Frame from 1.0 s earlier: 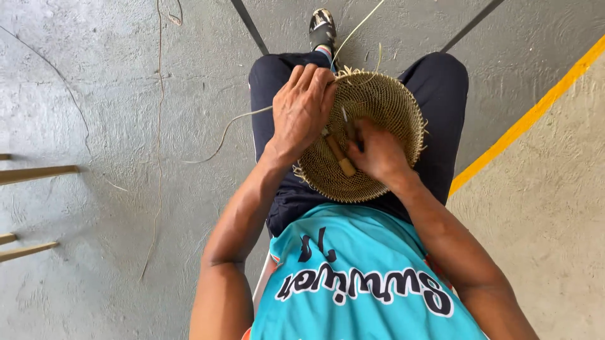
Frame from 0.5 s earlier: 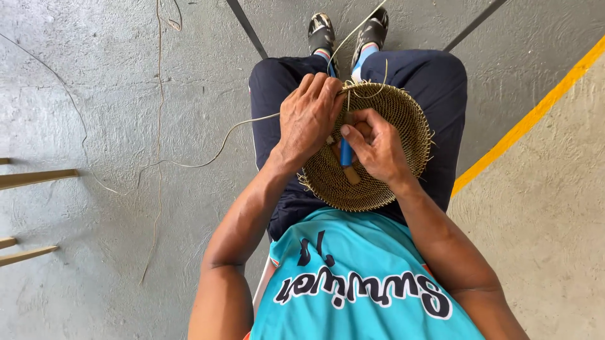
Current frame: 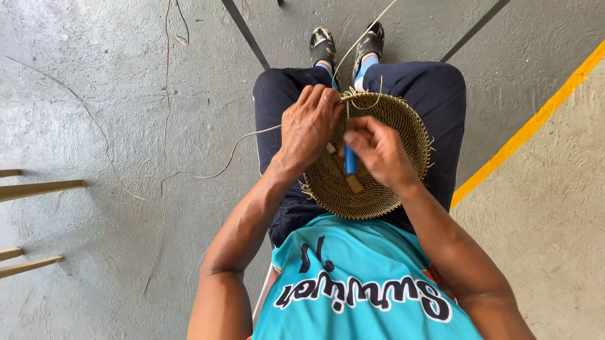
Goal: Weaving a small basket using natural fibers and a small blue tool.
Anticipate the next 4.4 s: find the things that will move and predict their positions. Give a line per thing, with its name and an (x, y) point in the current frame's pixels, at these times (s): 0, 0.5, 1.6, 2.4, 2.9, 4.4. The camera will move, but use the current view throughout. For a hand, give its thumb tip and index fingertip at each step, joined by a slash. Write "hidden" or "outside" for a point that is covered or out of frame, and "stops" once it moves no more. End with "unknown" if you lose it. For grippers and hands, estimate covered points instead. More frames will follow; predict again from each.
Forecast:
blue-handled awl: (350, 144) (345, 144) (341, 147) (339, 147) (341, 149) (346, 159)
right hand: (351, 132)/(345, 127) (342, 138)/(340, 131) (338, 144)/(338, 134) (337, 145)/(335, 135) (344, 138)/(335, 136) (396, 110)/(398, 99)

